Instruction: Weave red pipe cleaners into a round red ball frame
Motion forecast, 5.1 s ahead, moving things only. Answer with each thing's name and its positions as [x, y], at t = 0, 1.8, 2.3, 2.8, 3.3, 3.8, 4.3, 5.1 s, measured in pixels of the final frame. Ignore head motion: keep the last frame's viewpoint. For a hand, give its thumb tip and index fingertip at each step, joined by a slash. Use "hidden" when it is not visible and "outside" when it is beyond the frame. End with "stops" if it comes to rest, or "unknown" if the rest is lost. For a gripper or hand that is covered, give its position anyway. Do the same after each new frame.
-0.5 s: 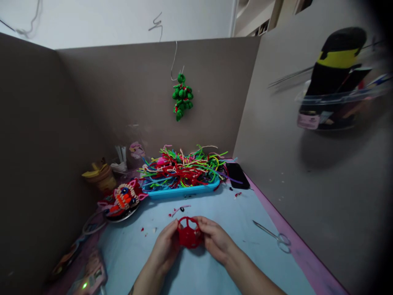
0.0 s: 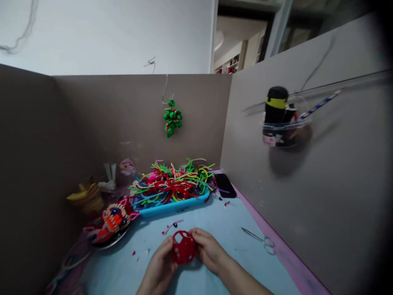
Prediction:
red pipe cleaner ball frame: [184, 247] [173, 243] [170, 237] [167, 237] [170, 229] [173, 228] [178, 231] [179, 231]
red lighter: [294, 117] [300, 109] [236, 186] [197, 233] [208, 238] [198, 231] [199, 235] [201, 233]
left hand: [177, 239]/[178, 240] [167, 236]/[166, 238] [162, 234]/[163, 232] [160, 234]/[161, 231] [165, 231]/[165, 236] [166, 234]/[168, 238] [173, 236]/[174, 242] [173, 236]/[174, 242]
right hand: [191, 235]/[191, 238] [327, 47]/[344, 79] unknown

